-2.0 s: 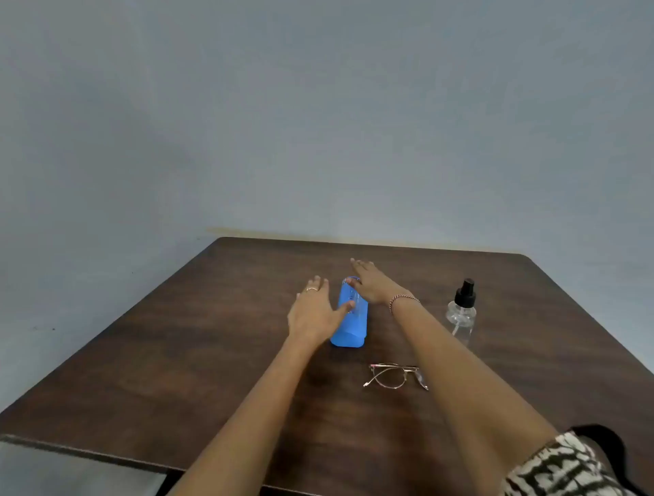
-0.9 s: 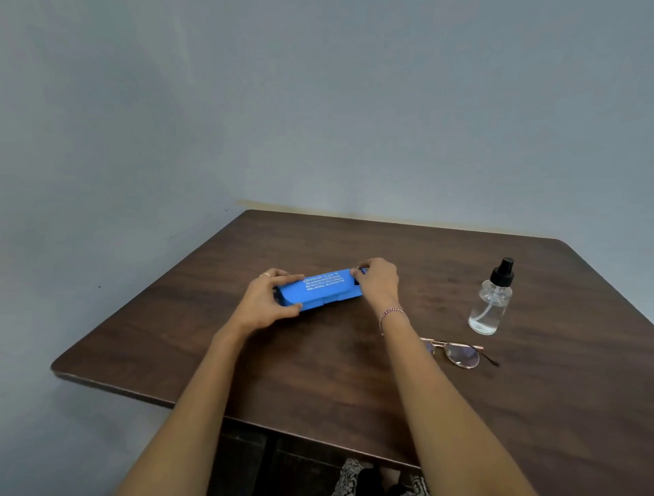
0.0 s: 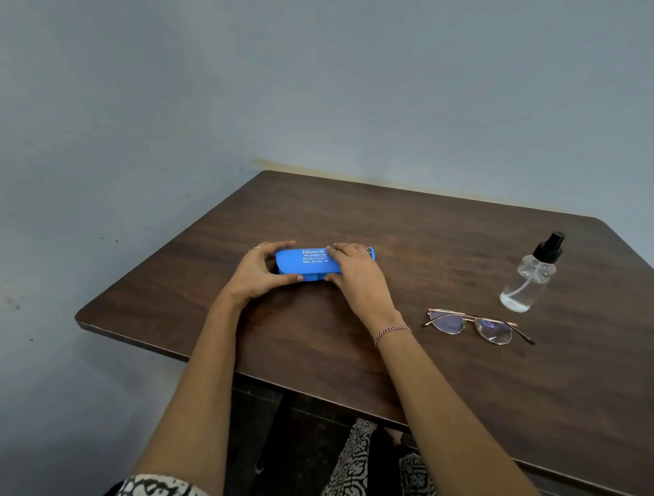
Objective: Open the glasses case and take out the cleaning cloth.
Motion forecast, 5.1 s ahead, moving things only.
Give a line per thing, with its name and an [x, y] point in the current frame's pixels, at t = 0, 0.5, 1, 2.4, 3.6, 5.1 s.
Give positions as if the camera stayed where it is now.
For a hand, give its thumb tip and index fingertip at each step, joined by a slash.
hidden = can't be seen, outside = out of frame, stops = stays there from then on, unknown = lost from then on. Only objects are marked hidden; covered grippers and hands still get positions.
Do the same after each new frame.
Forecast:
blue glasses case: [321, 262] [320, 261] [325, 256] [337, 253] stops
yellow cleaning cloth: hidden hidden [326, 266] [335, 264] [349, 251] [383, 282]
left hand: [301, 281]/[296, 246] [301, 277]/[291, 245] [303, 279]/[276, 217] [290, 258]/[301, 260] [315, 244]/[313, 247] [366, 283]/[376, 263]
right hand: [329, 271]/[330, 240] [333, 269]/[333, 243] [328, 221]/[341, 223] [380, 258]/[376, 249] [383, 232]/[385, 235] [378, 280]/[385, 262]

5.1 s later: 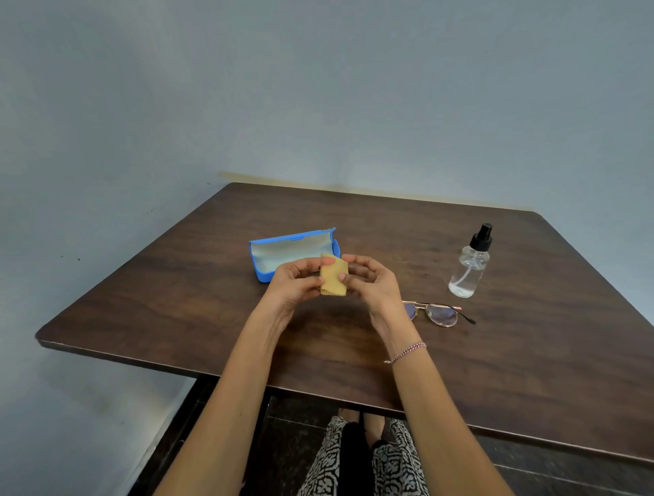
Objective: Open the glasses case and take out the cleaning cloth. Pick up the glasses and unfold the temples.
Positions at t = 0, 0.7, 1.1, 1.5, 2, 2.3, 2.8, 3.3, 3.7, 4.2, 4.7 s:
yellow cleaning cloth: [333, 276] [328, 297] stops
metal-framed glasses: [429, 312] [429, 312] [429, 312] [429, 312] [425, 311] [426, 310] [430, 307] [432, 300] [423, 291] [406, 287] [408, 285]
left hand: [326, 281]/[333, 262] [324, 300]/[323, 277] [345, 272]/[344, 263] [405, 287]/[409, 284] [391, 300]/[399, 296] [394, 298]/[402, 299] [397, 286]/[399, 281] [392, 278]/[394, 270] [380, 268]/[379, 260] [367, 266]/[363, 263] [369, 271]/[365, 272]
right hand: [336, 277]/[342, 260] [335, 300]/[341, 278] [362, 276]/[361, 262] [447, 284]/[443, 277] [456, 307]/[448, 301] [458, 310]/[450, 305] [456, 311]/[452, 308] [456, 299]/[452, 299] [458, 288]/[458, 284] [438, 282]/[438, 272] [444, 285]/[434, 278]

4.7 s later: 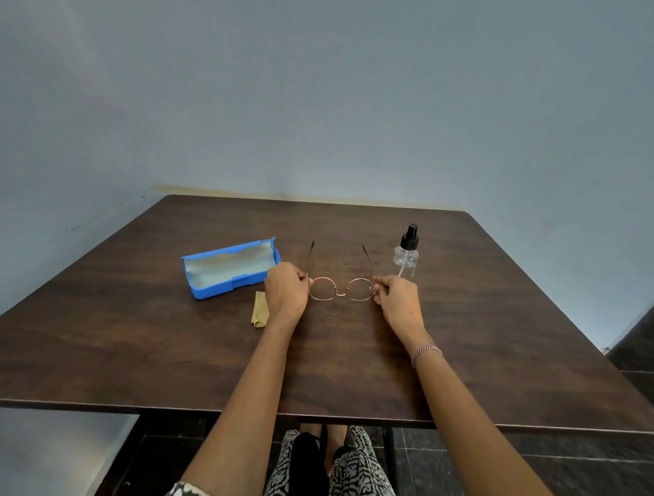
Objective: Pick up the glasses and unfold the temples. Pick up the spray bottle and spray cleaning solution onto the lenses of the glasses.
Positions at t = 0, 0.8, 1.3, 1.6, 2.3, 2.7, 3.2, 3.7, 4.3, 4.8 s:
metal-framed glasses: [341, 289] [356, 277] [356, 277] [356, 277] [356, 277] [356, 277] [360, 284] [386, 264] [379, 226] [381, 228]
clear spray bottle with black nozzle: [406, 258] [406, 258] [407, 259] [410, 254] [425, 252] [436, 255] [436, 256] [433, 258] [400, 265] [402, 266]
left hand: [311, 279]/[308, 280] [364, 233]/[354, 218] [412, 268]/[394, 234] [419, 262]/[403, 235] [426, 271]/[407, 248] [311, 259]/[297, 257] [316, 282]/[307, 282] [343, 258]/[339, 256] [351, 234]/[349, 229] [356, 236]/[355, 228]
right hand: [383, 286]/[374, 280] [436, 232]/[427, 228] [400, 252]/[413, 229] [407, 247]/[424, 224] [414, 242]/[448, 209] [427, 241]/[458, 210] [427, 242]/[455, 211] [416, 244]/[447, 209] [383, 264]/[389, 227] [391, 265]/[396, 232]

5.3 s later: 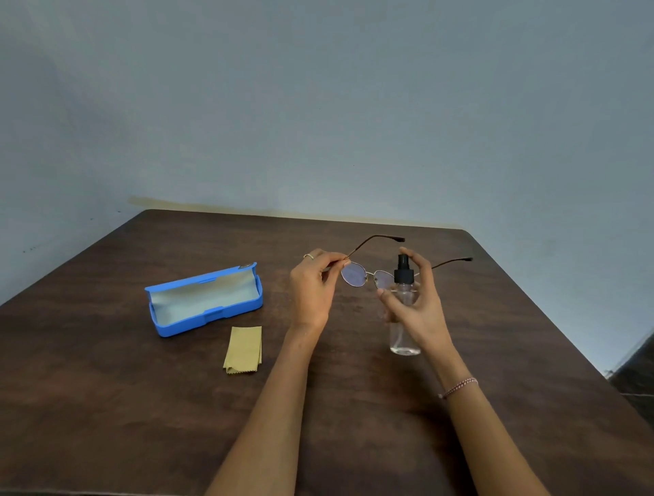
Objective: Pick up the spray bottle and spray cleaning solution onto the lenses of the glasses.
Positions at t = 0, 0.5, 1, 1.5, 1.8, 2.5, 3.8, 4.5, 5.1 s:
metal-framed glasses: [370, 275] [361, 272] [356, 271] [356, 271] [359, 271] [369, 276] [361, 271] stops
clear spray bottle with black nozzle: [405, 307] [398, 308] [386, 306] [404, 296] [397, 313] [400, 312] [404, 304] [417, 306] [414, 307]
left hand: [345, 263]/[344, 256] [334, 259]/[333, 253] [328, 258]/[327, 251] [329, 257]/[328, 251] [335, 258]/[334, 251] [345, 262]/[343, 255] [333, 258]/[332, 251] [329, 255]/[327, 248] [329, 255]/[327, 247]
right hand: [376, 294]/[400, 250] [378, 289]/[375, 271] [382, 294]/[376, 263] [384, 290]/[411, 240] [378, 307]/[387, 260] [384, 298]/[389, 266] [383, 306]/[411, 244] [399, 299]/[414, 257] [397, 301]/[409, 254]

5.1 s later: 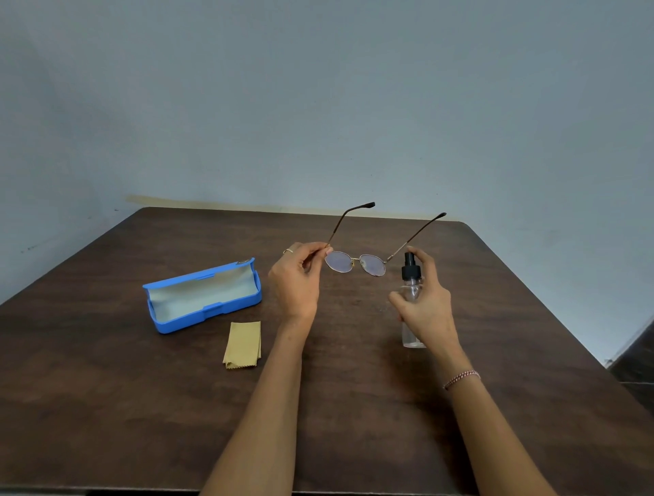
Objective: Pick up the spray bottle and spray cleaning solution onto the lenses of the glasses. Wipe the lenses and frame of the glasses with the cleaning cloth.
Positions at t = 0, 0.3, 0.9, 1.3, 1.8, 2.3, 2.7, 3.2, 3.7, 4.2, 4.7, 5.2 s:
yellow cleaning cloth: [242, 345] [242, 345] [242, 345] [242, 345] [242, 345] [242, 345] [242, 345] [242, 345] [241, 347] [252, 342] [337, 252] [332, 261]
metal-framed glasses: [356, 261] [365, 253] [382, 261] [378, 259] [373, 255] [375, 266] [368, 267] [341, 251] [282, 246] [302, 244] [330, 262] [333, 268]
clear spray bottle with black nozzle: [412, 300] [402, 297] [401, 296] [422, 292] [395, 300] [431, 277] [435, 282] stops
left hand: [327, 249]/[324, 241] [328, 255]/[325, 252] [354, 273]/[353, 276] [348, 271]/[348, 276] [345, 268]/[346, 273] [344, 271]/[342, 274] [338, 272]/[334, 274] [307, 254]/[303, 251] [246, 243]/[240, 241] [267, 242]/[264, 238] [312, 253]/[312, 247] [321, 255]/[320, 251]
right hand: [395, 293]/[406, 247] [385, 292]/[395, 244] [385, 293]/[392, 245] [410, 286]/[421, 241] [380, 301]/[379, 253] [412, 273]/[450, 234] [413, 281]/[447, 246] [410, 255]/[431, 237] [237, 341]/[236, 322] [249, 328]/[249, 321] [339, 252]/[339, 243] [334, 264]/[326, 252]

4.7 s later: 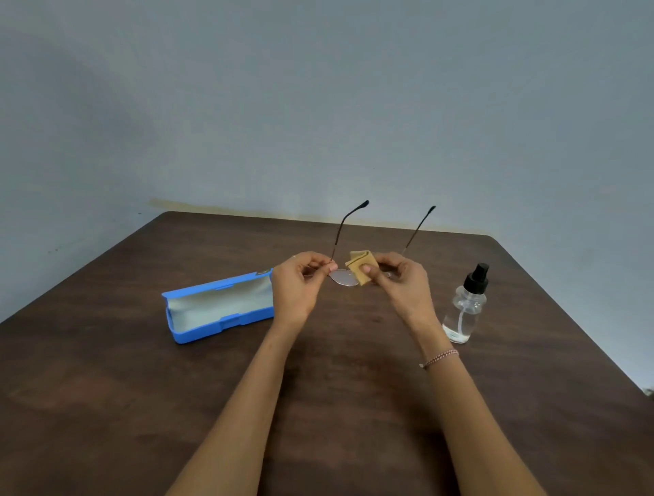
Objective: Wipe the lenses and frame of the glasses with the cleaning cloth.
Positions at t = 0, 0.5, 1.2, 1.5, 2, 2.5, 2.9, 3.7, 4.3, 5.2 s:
yellow cleaning cloth: [361, 267] [355, 276] [348, 267] [349, 263] [336, 262] [338, 256] [344, 259] [347, 261] [341, 259] [337, 260]
metal-framed glasses: [353, 277] [355, 284] [352, 269] [354, 262] [345, 252] [348, 254] [349, 262] [348, 252] stops
left hand: [334, 266]/[334, 261] [343, 269]/[342, 265] [339, 259]/[333, 250] [338, 261]/[348, 257] [328, 261]/[337, 247] [338, 264]/[345, 248] [343, 268]/[352, 259] [339, 269]/[344, 245] [339, 271]/[347, 249] [336, 266]/[342, 249]
right hand: [363, 267]/[363, 258] [356, 278]/[348, 266] [356, 277]/[352, 263] [363, 276]/[355, 260] [344, 272]/[338, 256] [352, 270]/[341, 252] [365, 273]/[343, 245] [347, 270]/[346, 251] [350, 271]/[339, 245] [342, 269]/[336, 247]

